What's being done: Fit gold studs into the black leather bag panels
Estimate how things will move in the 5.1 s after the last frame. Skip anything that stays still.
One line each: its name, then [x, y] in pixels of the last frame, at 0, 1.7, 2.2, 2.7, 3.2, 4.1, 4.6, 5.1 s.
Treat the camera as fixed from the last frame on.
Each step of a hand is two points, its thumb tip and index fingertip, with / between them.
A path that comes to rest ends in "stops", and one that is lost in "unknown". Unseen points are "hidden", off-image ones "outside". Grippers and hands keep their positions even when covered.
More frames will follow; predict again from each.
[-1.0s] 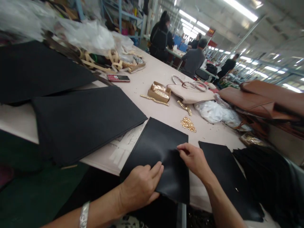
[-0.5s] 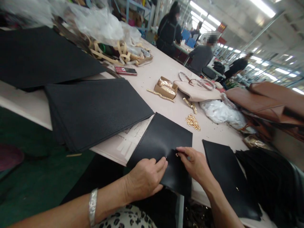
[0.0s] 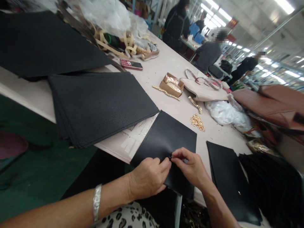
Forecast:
black leather panel: [166, 149] [206, 167] [234, 177] stops
black leather panel: [102, 104] [102, 104] [102, 104] [102, 104] [102, 104] [102, 104] [107, 102] [123, 139]
gold stud: [171, 158] [212, 175] [242, 191] stops
left hand: [166, 185]/[171, 164] [166, 179]/[184, 169] [161, 177]/[173, 149] [141, 172]/[161, 147] [132, 169]/[152, 140] [81, 145]/[86, 119] [65, 148]/[81, 128] [100, 172]/[111, 167]
right hand: [175, 158]/[173, 157] [246, 172]/[241, 161] [188, 180]/[184, 172] [156, 173]/[149, 173] [144, 167]/[142, 174] [77, 140]/[66, 142] [97, 105]/[96, 108] [134, 130]/[133, 133]

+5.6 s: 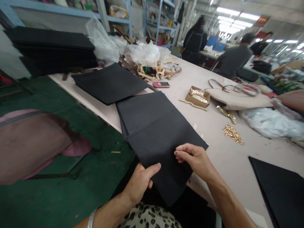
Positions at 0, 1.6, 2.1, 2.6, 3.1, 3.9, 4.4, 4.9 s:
black leather panel: [166, 152] [201, 162] [199, 161] [198, 160] [201, 156] [199, 154] [204, 158] outside
gold stud: hidden hidden hidden hidden [203, 167] [201, 169] [205, 165] [299, 222]
left hand: [162, 164]/[160, 170] [184, 181]/[201, 166] unknown
right hand: [175, 152]/[175, 151] [229, 156]/[224, 150] [239, 141]/[234, 141] [239, 140]/[233, 140] [206, 167]/[203, 169] [202, 167]/[205, 168] [229, 167]/[231, 158] outside

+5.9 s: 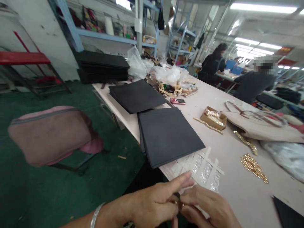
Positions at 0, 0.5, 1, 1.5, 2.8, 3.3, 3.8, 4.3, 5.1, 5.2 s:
black leather panel: [169, 134] [167, 135] [179, 171] [183, 185] [213, 170] [215, 190] [215, 191] [216, 192] [215, 187] [215, 186]
left hand: [182, 217]/[190, 170] [162, 182]/[166, 178] [171, 186]/[175, 190] [173, 183]/[177, 180] [216, 213]/[228, 186] [197, 212]/[218, 199] unknown
right hand: [186, 208]/[181, 208] [170, 132]/[168, 134] [188, 172]/[184, 174] [184, 183]/[182, 184] [225, 186]/[226, 185] [266, 192]/[257, 182] [269, 178]/[264, 180] unknown

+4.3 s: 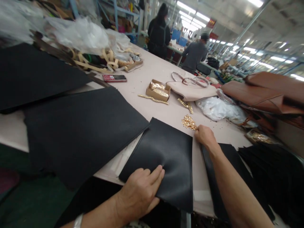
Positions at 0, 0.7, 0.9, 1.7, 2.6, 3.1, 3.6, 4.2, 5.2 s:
black leather panel: [161, 161] [159, 158] [159, 158] [167, 159] [220, 176] [239, 186] [232, 183] [228, 179] [247, 195]
stack of studded black leather panels: [237, 179] [237, 179] [237, 179] [237, 179] [237, 179] [240, 186] [235, 183] [232, 178] [254, 196]
gold stud: hidden [162, 166] [162, 166] [171, 167] [225, 183] [249, 195] [244, 190] [238, 191] [249, 201]
left hand: [158, 197]/[164, 172] [159, 199]/[164, 174] [159, 198]/[164, 173] [158, 183]/[172, 174] [223, 182]/[200, 169] [240, 187]/[217, 171] [234, 190]/[215, 176] [229, 180]/[216, 179] [228, 182]/[214, 170]

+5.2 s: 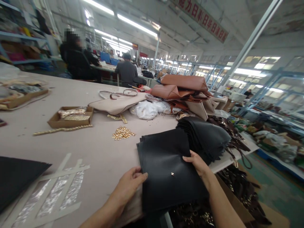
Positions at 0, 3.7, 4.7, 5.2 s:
left hand: [148, 171]/[144, 168] [96, 191]/[108, 176] outside outside
right hand: [183, 158]/[180, 150] [197, 154]/[201, 149] outside unknown

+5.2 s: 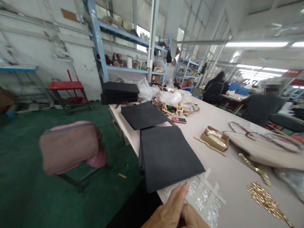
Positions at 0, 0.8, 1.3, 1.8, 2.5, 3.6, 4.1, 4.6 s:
black leather panel: [170, 155] [170, 155] [170, 155] [167, 171] [166, 183] [201, 204] hidden hidden
left hand: outside/[185, 184] [140, 195]/[147, 172] [134, 183]/[144, 183] [145, 178]/[146, 190] [155, 185]/[149, 201] [185, 225]/[210, 210] unknown

